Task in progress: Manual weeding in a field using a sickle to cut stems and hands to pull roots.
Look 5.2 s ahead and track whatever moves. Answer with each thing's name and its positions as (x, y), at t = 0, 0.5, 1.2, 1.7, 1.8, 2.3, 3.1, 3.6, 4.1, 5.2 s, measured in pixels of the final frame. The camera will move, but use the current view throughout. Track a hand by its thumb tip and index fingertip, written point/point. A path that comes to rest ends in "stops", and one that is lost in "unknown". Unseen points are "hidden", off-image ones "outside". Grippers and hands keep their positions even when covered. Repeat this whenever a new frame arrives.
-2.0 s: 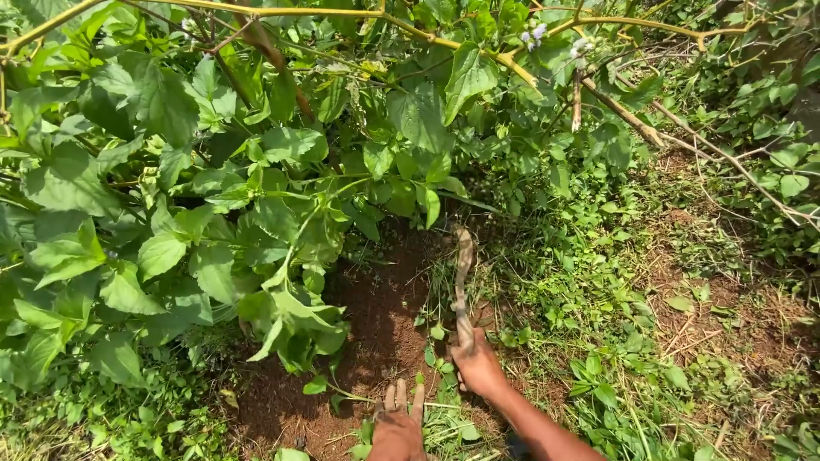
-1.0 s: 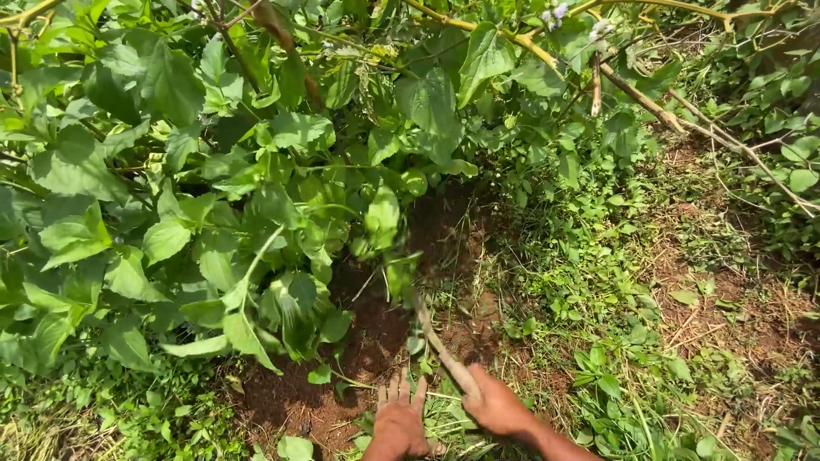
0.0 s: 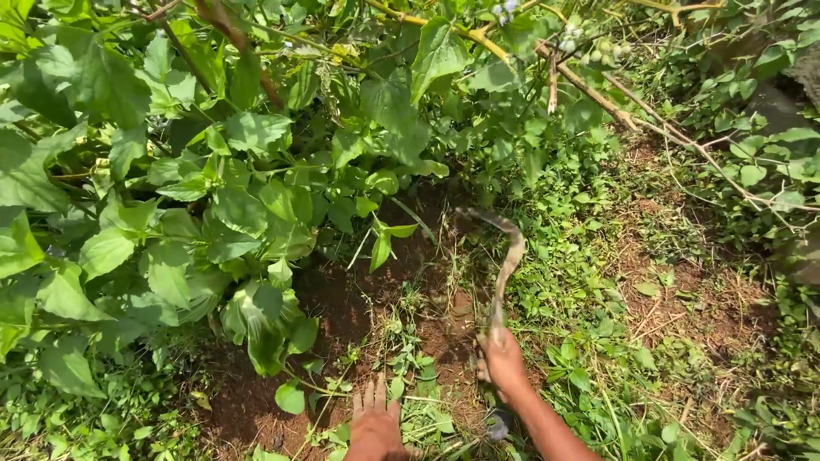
curved sickle with wooden handle: (505, 275) (485, 288) (494, 257) (472, 309) (521, 288) (461, 322) (473, 299) (521, 190) (476, 326) (443, 351)
left hand: (425, 455)/(398, 396) (414, 456)/(398, 396) (388, 450)/(398, 398) (385, 453)/(393, 406) (364, 428)/(397, 400) (387, 449)/(396, 399) outside/(396, 399) (379, 433)/(391, 392) (378, 451)/(394, 401) (465, 437)/(454, 402)
right hand: (482, 337)/(482, 332) (464, 346)/(462, 341) (488, 298)/(479, 308) (460, 376)/(465, 368) (486, 343)/(483, 334) (452, 381)/(456, 363) (459, 359)/(462, 351) (513, 241)/(496, 248) (467, 358)/(470, 361) (472, 407)/(478, 380)

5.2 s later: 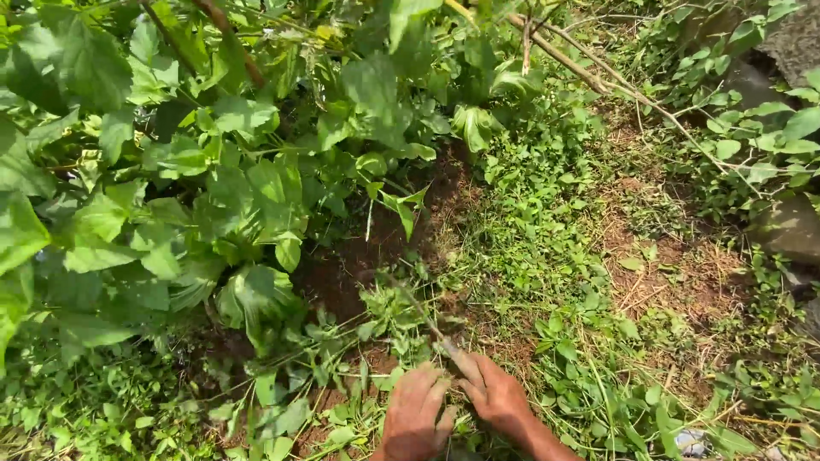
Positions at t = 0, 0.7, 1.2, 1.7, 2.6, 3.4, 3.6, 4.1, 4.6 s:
curved sickle with wooden handle: (433, 329) (476, 349) (491, 252) (460, 354) (522, 359) outside outside outside outside
bunch of weeds with roots: (352, 391) (361, 374) (387, 437) (381, 444) (390, 451) (619, 299) (601, 415) (492, 404) (499, 362)
left hand: (455, 406)/(444, 375) (360, 358)/(393, 297) outside/(419, 416) (423, 445)/(428, 428) (396, 437)/(411, 439) (526, 280)/(542, 277) (543, 378)/(565, 372) (477, 382)/(479, 377) (517, 400)/(506, 407)
right hand: (462, 380)/(467, 354) (502, 427)/(506, 409) (482, 324)/(489, 312) (502, 442)/(505, 404) (525, 458)/(526, 436) outside outside outside outside

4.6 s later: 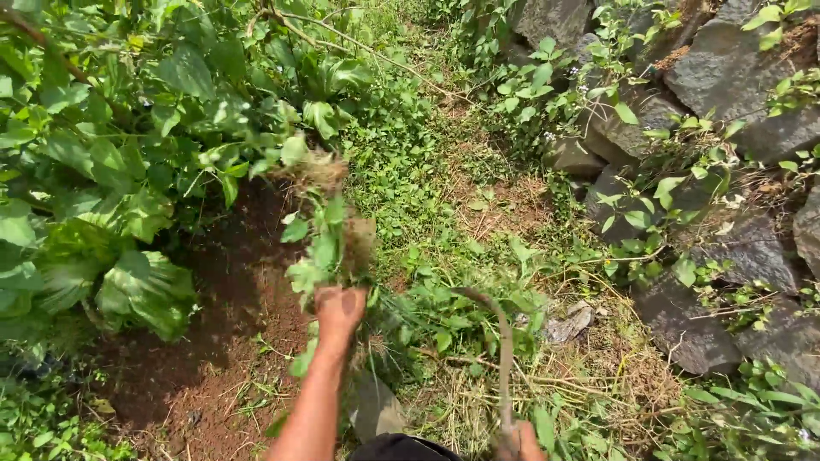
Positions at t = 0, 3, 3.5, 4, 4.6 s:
curved sickle with wooden handle: (506, 359) hidden (177, 372) (270, 286) (261, 215)

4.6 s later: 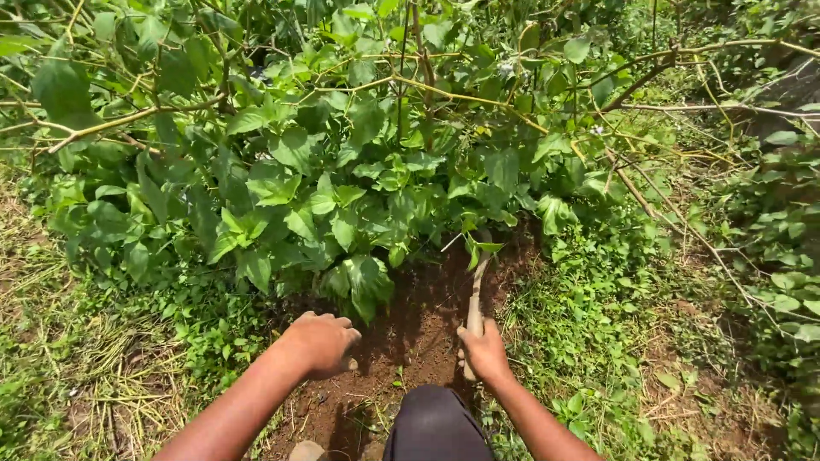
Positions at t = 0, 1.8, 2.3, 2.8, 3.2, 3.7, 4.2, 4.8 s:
curved sickle with wooden handle: (477, 292) (462, 297) (479, 285) (473, 294) (475, 291) (441, 320) (452, 224) (427, 239)
clump of tall leafy weed stems: (307, 218) (307, 218) (317, 200) (295, 208) (294, 207) (288, 208) (298, 209) (270, 213)
left hand: (352, 367)/(360, 337) (386, 249)/(417, 234) (369, 247)/(379, 217) (366, 267)/(364, 239) (363, 272)/(362, 246) (364, 274)/(361, 246) (395, 247)/(390, 231) (371, 188)/(369, 187)
right hand: (460, 333)/(469, 327) (451, 334)/(460, 331) (461, 326)/(471, 319) (453, 336)/(454, 335) (447, 335)/(453, 334) (430, 375)/(436, 370) (443, 289)/(459, 269) (443, 305)/(450, 281)

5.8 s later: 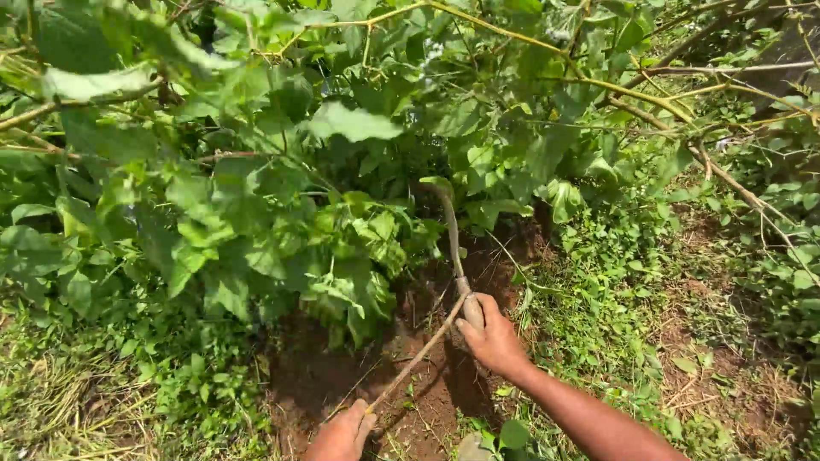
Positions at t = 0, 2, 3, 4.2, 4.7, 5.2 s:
curved sickle with wooden handle: (455, 250) (511, 322) (452, 315) (417, 305) (407, 304) (406, 301)
dry brown stick: (410, 365) outside hidden hidden hidden hidden
clump of tall leafy weed stems: (243, 250) (282, 234) (220, 267) (196, 267) stops
left hand: (375, 414)/(365, 413) (390, 241)/(399, 210) (344, 298)/(340, 245) (325, 275)/(339, 245) (308, 253)/(328, 246) (312, 240)/(316, 224)
right hand: (461, 323)/(473, 300) (517, 372)/(517, 363) (470, 368)/(468, 361) (398, 343)/(396, 347) stops

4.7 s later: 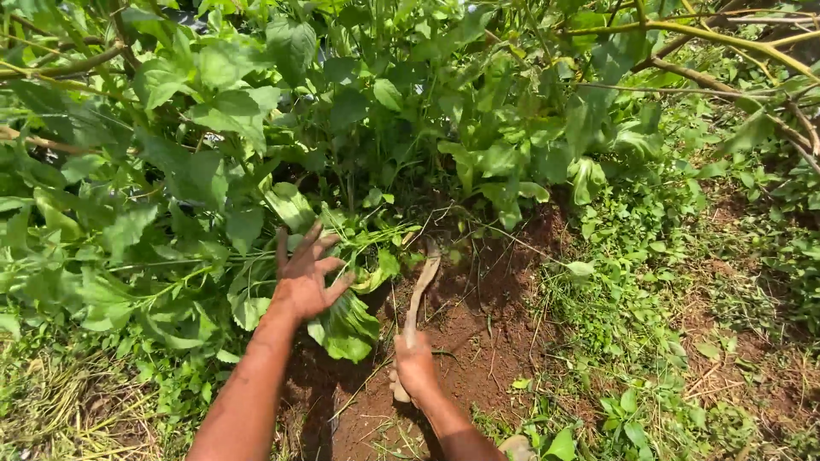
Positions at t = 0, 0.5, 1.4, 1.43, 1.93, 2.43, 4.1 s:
curved sickle with wooden handle: (416, 297) (415, 295) (409, 385) (404, 391) (468, 280) (463, 286) (423, 292)
clump of tall leafy weed stems: (179, 275) (181, 273) (181, 243) (182, 241) (186, 261) (188, 267) (221, 289)
left hand: (306, 248)/(327, 237) (310, 233)/(313, 214) (319, 252)/(339, 251) (344, 268)/(352, 274) (364, 296)/(362, 278) (371, 300)/(364, 288) (367, 288)/(387, 272)
right hand: (402, 339)/(401, 338) (405, 335)/(405, 338) (417, 377)/(413, 383) (420, 376)/(416, 382) (443, 320)/(441, 322) (440, 328)/(438, 330) (415, 345)/(421, 338)

